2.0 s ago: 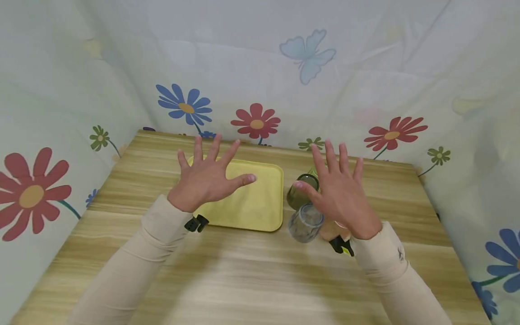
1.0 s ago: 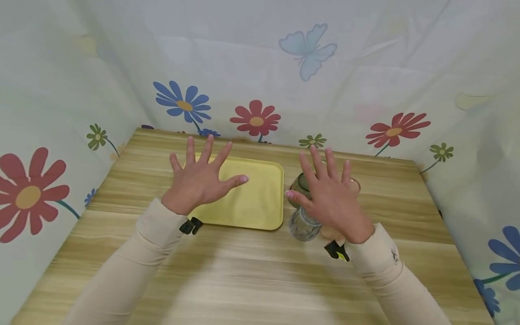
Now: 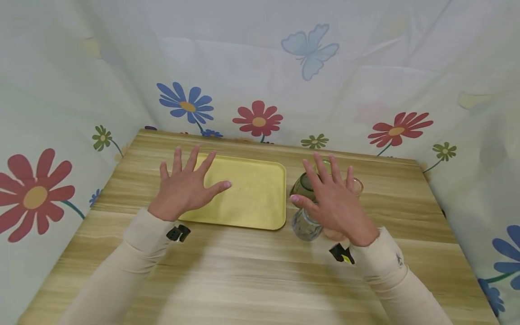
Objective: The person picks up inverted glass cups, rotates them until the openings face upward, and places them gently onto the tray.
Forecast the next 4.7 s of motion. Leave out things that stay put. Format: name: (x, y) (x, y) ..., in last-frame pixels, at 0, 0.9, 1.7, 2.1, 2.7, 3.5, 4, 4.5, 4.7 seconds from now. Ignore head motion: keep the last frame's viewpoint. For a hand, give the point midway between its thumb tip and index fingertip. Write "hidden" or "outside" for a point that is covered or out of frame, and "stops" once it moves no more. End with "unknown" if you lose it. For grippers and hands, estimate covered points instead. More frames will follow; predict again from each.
left hand: (218, 167) (200, 170) (188, 175) (188, 183) (179, 191) stops
right hand: (292, 179) (302, 186) (309, 191) (304, 201) (300, 213) stops

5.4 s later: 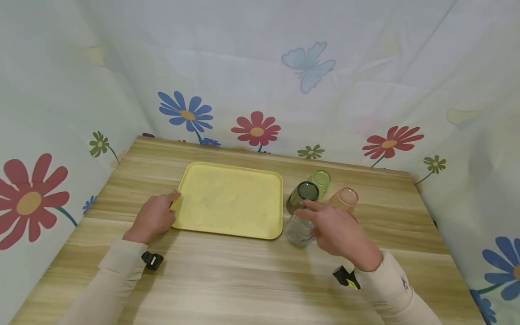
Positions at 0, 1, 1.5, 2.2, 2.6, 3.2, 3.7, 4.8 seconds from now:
clear blue-tinted glass cup: (301, 229) (298, 225) (297, 222) (291, 216) (287, 212) (281, 209) (277, 206) (272, 196)
right hand: (299, 221) (298, 218) (297, 213) (290, 209) (287, 207) (279, 204) (276, 199) (269, 189)

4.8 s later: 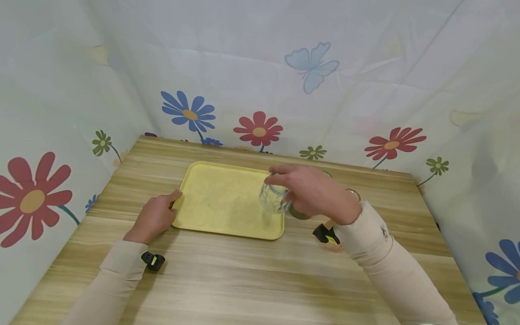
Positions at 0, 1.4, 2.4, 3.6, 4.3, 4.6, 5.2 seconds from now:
clear blue-tinted glass cup: (275, 196) (268, 193) (262, 187) (261, 182) (257, 179) (256, 176) (253, 173)
right hand: (272, 189) (265, 186) (260, 179) (258, 174) (254, 170) (254, 168) (250, 166)

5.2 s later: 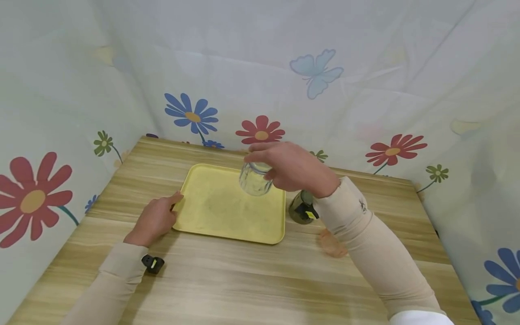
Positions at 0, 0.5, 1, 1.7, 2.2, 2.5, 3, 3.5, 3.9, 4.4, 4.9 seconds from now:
clear blue-tinted glass cup: (256, 177) (255, 175) (253, 174) (253, 172) (248, 170) (246, 170) (242, 170) stops
left hand: (176, 201) (177, 201) (177, 201) (177, 201) (198, 186) (218, 179) (233, 173) (231, 173) (229, 173) (225, 171) (224, 170)
right hand: (253, 169) (253, 164) (251, 165) (251, 162) (248, 162) (247, 161) (245, 161) (245, 160) (249, 160) (252, 161) (255, 163)

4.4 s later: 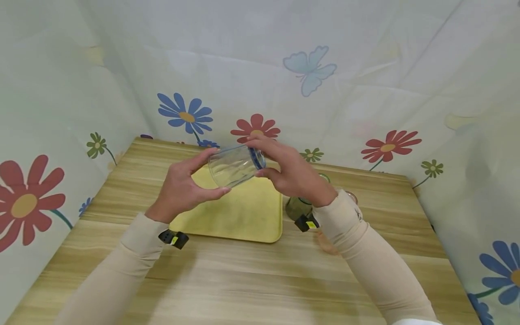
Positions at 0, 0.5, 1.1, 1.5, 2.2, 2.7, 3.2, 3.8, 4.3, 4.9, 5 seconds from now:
clear blue-tinted glass cup: (236, 166) (236, 166) (237, 165) (238, 166) (238, 167) (231, 168) (231, 169) (236, 165) (237, 164) (246, 161) (248, 161)
left hand: (220, 171) (219, 169) (219, 167) (218, 166) (220, 165) (227, 167) (228, 167) (226, 161) (226, 157) (236, 156) (239, 155)
right hand: (247, 160) (249, 162) (249, 161) (249, 163) (247, 166) (228, 174) (231, 169) (239, 161) (242, 159) (250, 156) (252, 155)

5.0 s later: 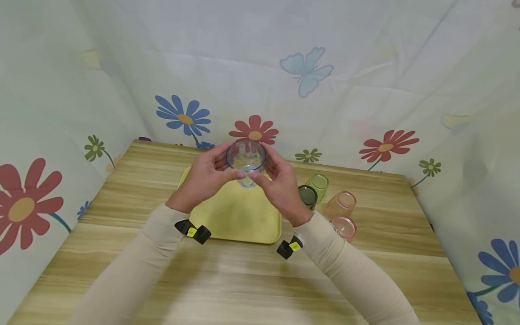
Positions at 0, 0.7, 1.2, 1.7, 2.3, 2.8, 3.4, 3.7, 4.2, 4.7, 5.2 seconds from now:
clear blue-tinted glass cup: (246, 162) (260, 157) (265, 157) (267, 160) (269, 161) (268, 164) (268, 169) (268, 172) (268, 175) stops
left hand: (237, 156) (251, 149) (256, 151) (259, 152) (261, 154) (262, 157) (261, 162) (262, 164) (262, 168) stops
right hand: (250, 156) (263, 151) (266, 152) (271, 154) (272, 155) (272, 158) (272, 163) (271, 166) (274, 171) stops

